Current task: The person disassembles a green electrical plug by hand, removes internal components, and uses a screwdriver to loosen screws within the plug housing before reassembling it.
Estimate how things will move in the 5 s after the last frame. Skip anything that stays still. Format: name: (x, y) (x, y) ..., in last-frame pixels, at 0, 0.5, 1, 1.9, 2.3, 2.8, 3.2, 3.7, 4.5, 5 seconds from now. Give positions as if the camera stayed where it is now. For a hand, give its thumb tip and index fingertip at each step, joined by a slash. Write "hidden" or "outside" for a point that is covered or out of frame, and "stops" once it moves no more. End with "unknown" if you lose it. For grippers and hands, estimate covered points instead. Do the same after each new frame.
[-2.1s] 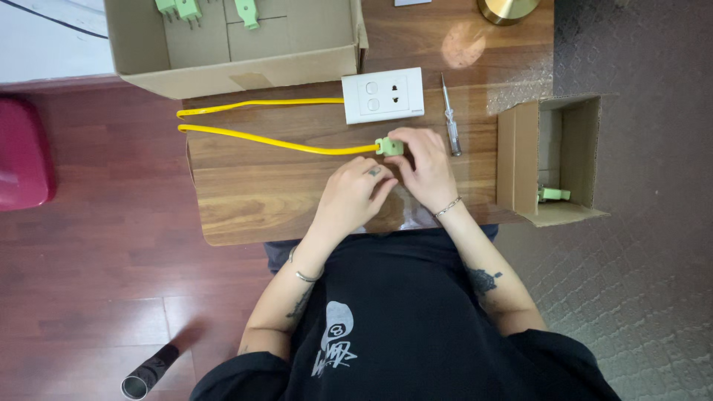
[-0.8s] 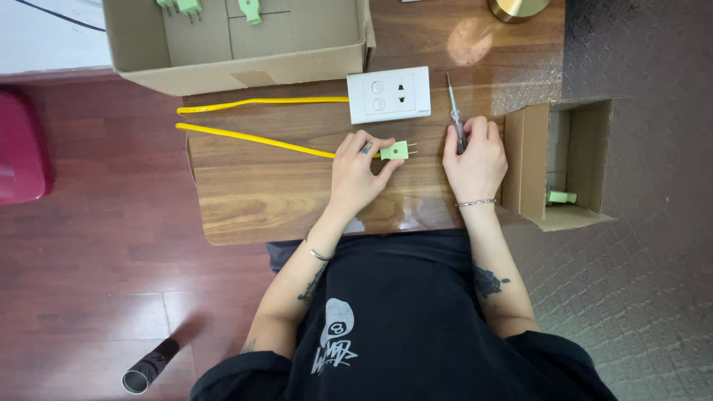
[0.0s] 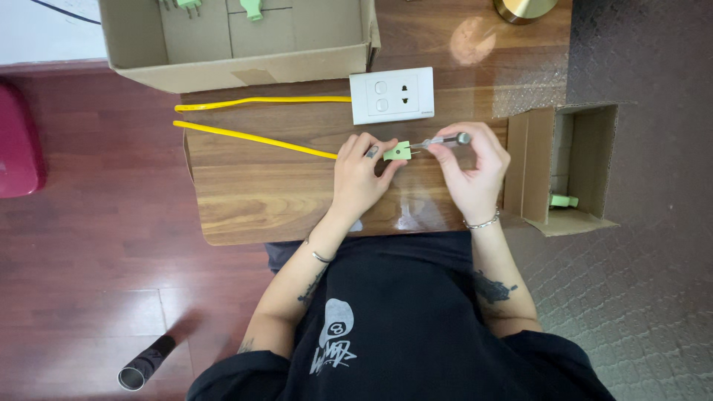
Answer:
clear-handled screwdriver: (437, 141) (426, 141) (410, 148) (412, 144) (410, 156) (420, 157) (415, 152) (413, 162) (410, 151) (415, 157)
right hand: (428, 140)/(441, 134) (408, 142)/(421, 135) (393, 149)/(401, 146) (402, 157)/(405, 129) (408, 155)/(402, 151) (395, 167)/(415, 146) (408, 156)/(400, 147) (390, 174)/(401, 146) (423, 151)/(394, 133) (392, 164)/(413, 148)

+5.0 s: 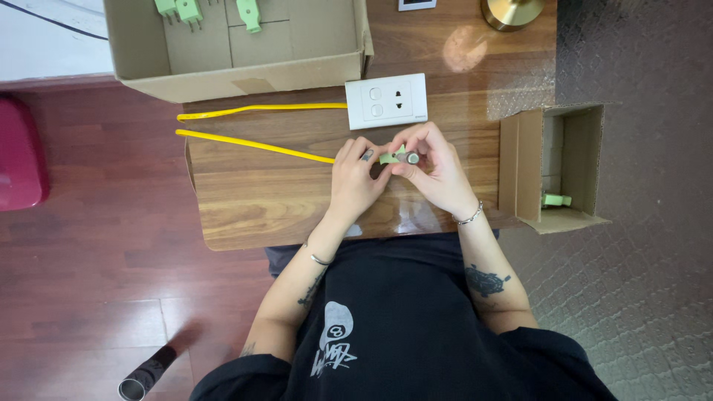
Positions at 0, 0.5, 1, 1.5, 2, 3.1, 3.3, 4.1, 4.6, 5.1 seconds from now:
clear-handled screwdriver: (409, 158) (401, 149) (403, 155) (400, 157) (403, 148) (404, 154) (407, 159) (406, 157) (407, 153) (461, 144)
right hand: (387, 165)/(407, 150) (403, 159)/(387, 139) (391, 162)/(394, 150) (384, 170)/(389, 143) (406, 150)/(395, 145) (391, 169)/(388, 138) (389, 169)/(398, 152) (386, 168)/(393, 148) (390, 158)/(398, 146) (444, 141)/(461, 139)

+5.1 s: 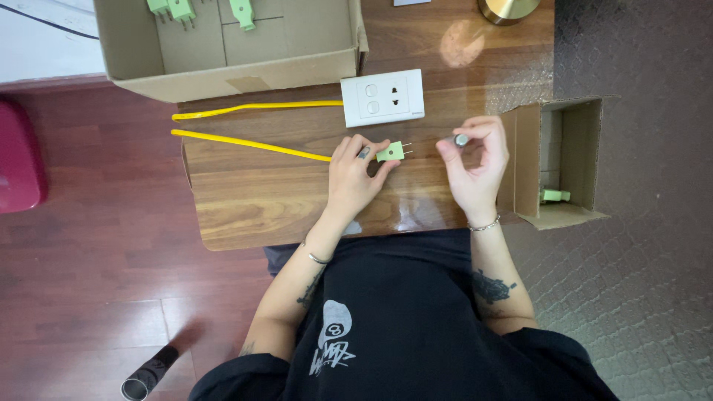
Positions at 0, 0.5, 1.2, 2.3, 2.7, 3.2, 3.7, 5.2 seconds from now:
clear-handled screwdriver: (458, 140) (445, 110) stops
left hand: (397, 161)/(388, 144) (399, 161)/(389, 144) (392, 164)/(389, 144) (388, 176)/(391, 154) (389, 175)/(389, 153) (372, 169)/(367, 155) (408, 311)/(438, 322) (397, 169)/(384, 167)
right hand: (440, 138)/(458, 136) (444, 125)/(454, 128) (418, 144)/(414, 142) (407, 156)/(406, 148) (393, 169)/(395, 156) stops

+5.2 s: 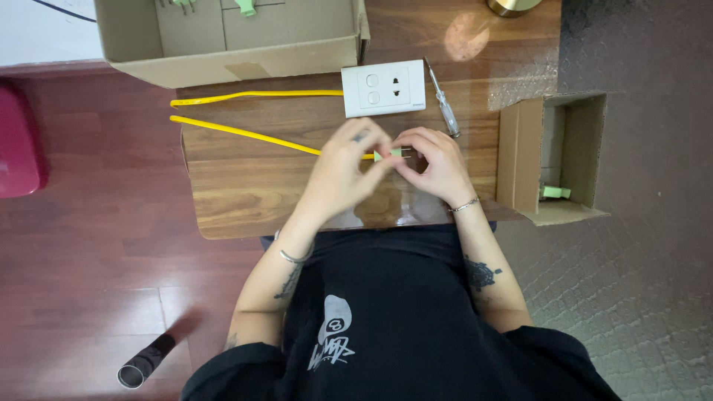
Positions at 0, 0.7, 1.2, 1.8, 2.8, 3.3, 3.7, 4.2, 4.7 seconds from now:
green plug cover: (389, 155) (387, 154) (387, 155) (402, 133) (406, 128) (412, 123) stops
left hand: (396, 160)/(383, 158) (368, 157)/(369, 158) stops
right hand: (394, 160)/(393, 147) (392, 162)/(392, 146) (387, 162)/(387, 146) (409, 134)/(406, 128) (412, 136)/(409, 134) (417, 135)/(410, 131) (405, 152)/(405, 149) (405, 152)/(405, 152) (413, 145)/(414, 146)

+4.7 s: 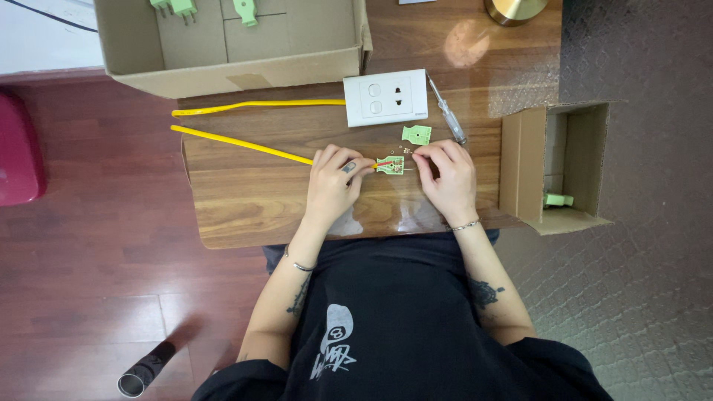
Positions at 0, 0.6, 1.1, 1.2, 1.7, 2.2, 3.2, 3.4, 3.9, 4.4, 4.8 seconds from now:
left hand: (372, 166)/(372, 165) (372, 166)/(371, 166) (372, 166)/(372, 166) (372, 166)/(372, 166) (371, 165)/(372, 165) (371, 165)/(372, 166) (352, 161)/(359, 157) (351, 152)/(362, 149) (377, 134)/(385, 135) (367, 137)/(375, 137) (362, 138)/(370, 136)
right hand: (416, 154)/(417, 155) (417, 151)/(420, 152) (405, 171)/(407, 169) (406, 172)/(408, 169) (418, 160)/(418, 160) (412, 161)/(412, 158) (399, 172)/(401, 157) stops

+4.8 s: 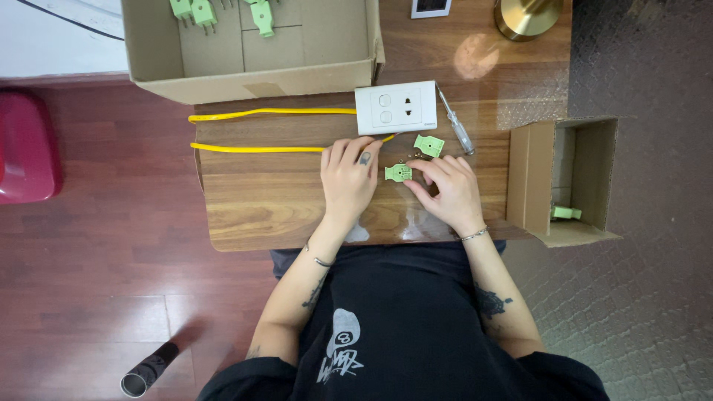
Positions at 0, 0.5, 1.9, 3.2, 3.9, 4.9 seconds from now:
left hand: (372, 146)/(380, 145) (395, 177)/(393, 163) (396, 181)/(398, 164) stops
right hand: (408, 181)/(409, 167) (409, 180)/(410, 165) (424, 169)/(424, 169) (424, 164)/(418, 161) (428, 163)/(426, 162) (419, 169)/(416, 169)

